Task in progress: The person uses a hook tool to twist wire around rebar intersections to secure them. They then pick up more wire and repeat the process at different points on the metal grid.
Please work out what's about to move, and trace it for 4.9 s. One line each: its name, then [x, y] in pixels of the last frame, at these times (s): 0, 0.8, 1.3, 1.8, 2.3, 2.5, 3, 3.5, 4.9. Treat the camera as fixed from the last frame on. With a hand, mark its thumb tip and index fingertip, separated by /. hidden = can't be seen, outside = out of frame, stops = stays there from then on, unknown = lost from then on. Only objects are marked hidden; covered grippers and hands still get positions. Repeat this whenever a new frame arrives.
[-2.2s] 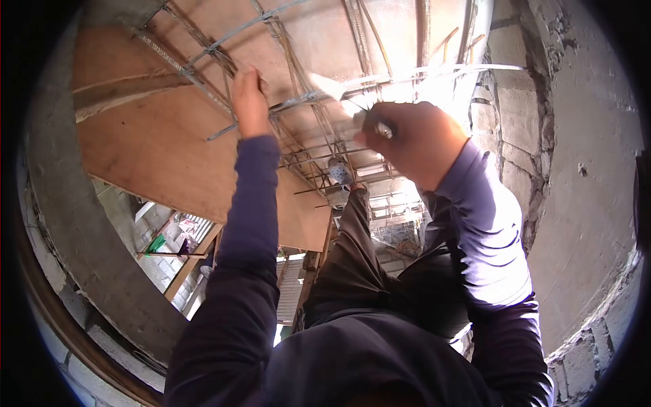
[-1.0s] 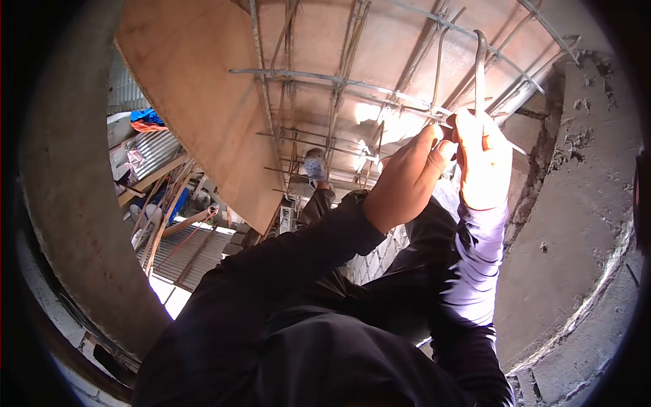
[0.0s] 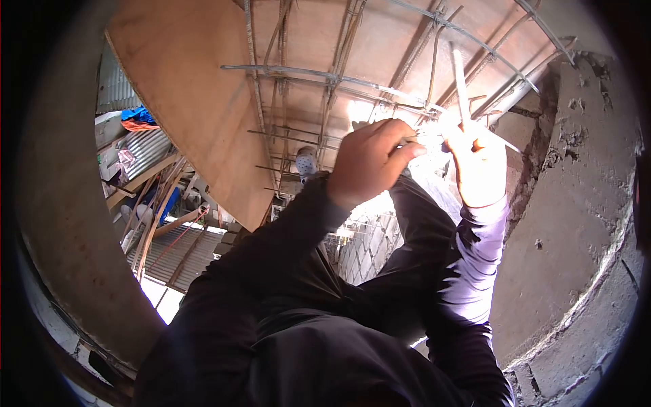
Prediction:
metal rebar tying hook: [465, 107] [406, 127] [397, 137] [400, 117] [410, 106] [399, 104] [365, 138] [345, 112] [345, 109]
short piece of tie wire: [429, 134] [378, 150] [385, 150] [363, 125] [369, 108] [358, 108] [318, 149] [321, 122] [334, 102]
left hand: [416, 150]/[410, 139] [356, 152]/[357, 152] [375, 137]/[376, 155] [331, 132]/[349, 140] [358, 142]/[359, 142] [354, 139]/[355, 141] [313, 132]/[316, 139] [315, 103]/[318, 110] [338, 92]/[336, 95]
right hand: [444, 134]/[444, 136] [393, 149]/[386, 161] [400, 144]/[396, 171] [390, 116]/[376, 141] [399, 104]/[395, 138] [389, 105]/[384, 136] [359, 148]/[362, 153] [330, 110]/[333, 114] [335, 106]/[336, 109]

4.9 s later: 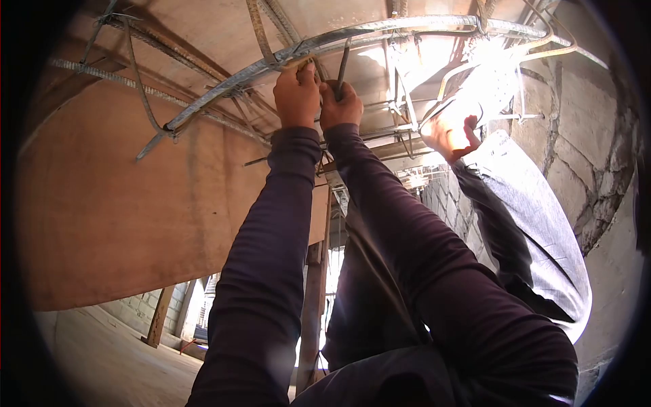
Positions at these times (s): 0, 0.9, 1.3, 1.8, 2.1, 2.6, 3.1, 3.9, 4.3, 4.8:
metal rebar tying hook: [340, 79] [341, 77] [354, 89] [350, 86] [352, 88] [354, 86] [356, 80] [350, 92] [352, 88] [345, 99]
short piece of tie wire: [316, 81] [319, 78] [321, 72] [318, 70] [321, 72] [322, 73] [321, 73] [313, 72] [307, 69] [302, 73]
left hand: [310, 64]/[311, 70] [311, 65]/[319, 68] [310, 64]/[320, 63] [310, 64]/[320, 63] [310, 66]/[319, 65] [320, 72]/[321, 88] [319, 71]/[319, 78] [313, 75]/[323, 86] [269, 74]/[282, 79] [284, 68]/[295, 80]
right hand: [322, 85]/[328, 87] [325, 86]/[329, 88] [348, 103]/[355, 97] [352, 93]/[357, 91] [357, 93]/[362, 96] [353, 88]/[358, 93] [352, 83]/[361, 89] [353, 83]/[340, 94] [350, 78]/[337, 91] [345, 92]/[335, 103]

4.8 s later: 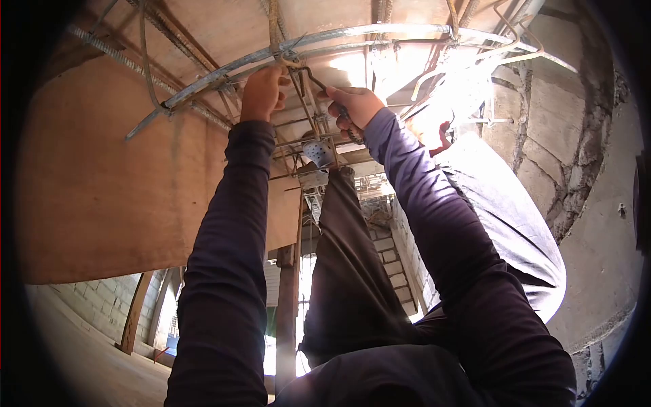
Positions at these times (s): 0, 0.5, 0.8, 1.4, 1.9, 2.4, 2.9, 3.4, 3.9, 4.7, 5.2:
metal rebar tying hook: [330, 95] [332, 92] [329, 89] [325, 91] [316, 95] [307, 92] [318, 95] [317, 102] [319, 112] [337, 103] [357, 81]
short piece of tie wire: [292, 70] [301, 78] [297, 72] [296, 68] [297, 68] [299, 66] [300, 66] [300, 67] [302, 65] [306, 66] [308, 61]
left hand: [275, 65]/[282, 77] [313, 91]/[311, 95] [308, 80]/[304, 83] [307, 82]/[285, 60] [301, 83]/[290, 74] [308, 82]/[298, 82] [307, 88]/[301, 77] [305, 85]/[304, 84] [297, 60]/[294, 56] [291, 63]/[287, 60] [293, 61]/[286, 63]
right hand: [330, 88]/[320, 98] [332, 88]/[325, 99] [330, 84]/[323, 94] [327, 86]/[317, 94] [320, 90]/[303, 95] [307, 93]/[301, 97] [318, 96]/[311, 95] [313, 109]/[309, 110] [310, 126]/[320, 126] [330, 108]/[335, 118] [350, 83]/[359, 86]

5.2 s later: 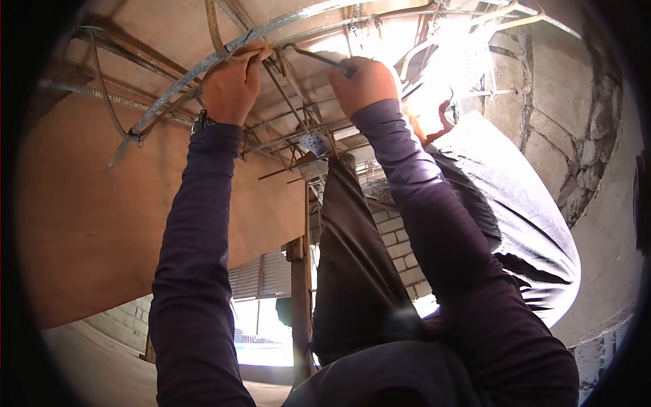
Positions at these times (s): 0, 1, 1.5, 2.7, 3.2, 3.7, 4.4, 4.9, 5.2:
metal rebar tying hook: [336, 65] [314, 102] [324, 83] [319, 81] [310, 81] [330, 83] [445, 204] [544, 383] hidden
left hand: [260, 55]/[255, 58] [258, 59]/[254, 57] [262, 59]/[254, 65] [290, 62]/[280, 67] [294, 54]/[280, 65] [282, 67]/[267, 67] [294, 58]/[279, 68] [319, 118]/[286, 103] unknown
right hand: [328, 69]/[340, 71] [306, 112]/[329, 108] [315, 95]/[322, 103] [311, 92]/[319, 88] [292, 88]/[300, 100] [312, 86]/[323, 95] [422, 228]/[438, 254] outside unknown

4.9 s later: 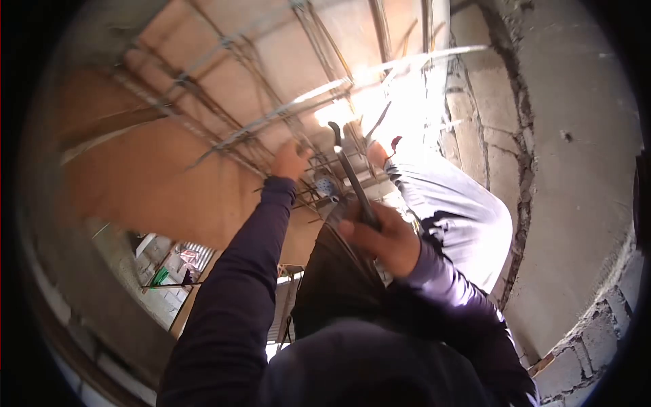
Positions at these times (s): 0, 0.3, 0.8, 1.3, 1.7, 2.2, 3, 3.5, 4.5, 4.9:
metal rebar tying hook: [361, 195] hidden hidden [411, 387] [315, 279] [357, 266] [386, 165] [256, 63] [250, 69] [247, 58]
left hand: [309, 151]/[295, 144] [261, 126]/[254, 109] unknown
right hand: [343, 228]/[353, 231] outside unknown

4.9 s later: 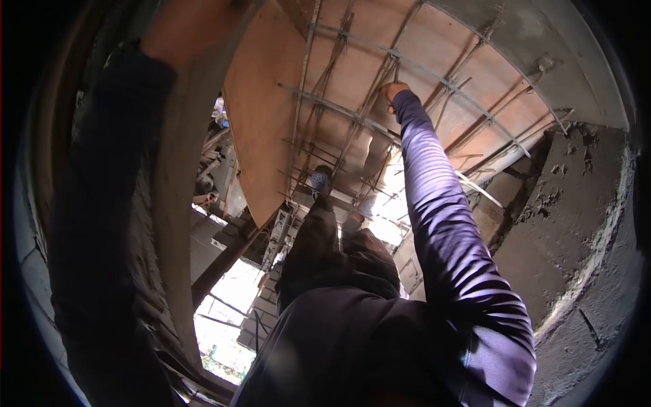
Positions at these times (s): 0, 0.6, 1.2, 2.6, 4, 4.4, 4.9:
metal rebar tying hook: [396, 79] [414, 189] [410, 271] [379, 290] [427, 270] [421, 266] [429, 259]
left hand: outside outside [236, 2]/outside outside [200, 145]/[158, 96] [199, 143]/[157, 90] [166, 200]/[99, 168]
right hand: [386, 88]/[383, 93] [404, 194]/[405, 196] [398, 277]/[399, 274] [371, 291]/[370, 289] [422, 272]/[420, 273] [418, 267]/[415, 265] [424, 264]/[423, 262]

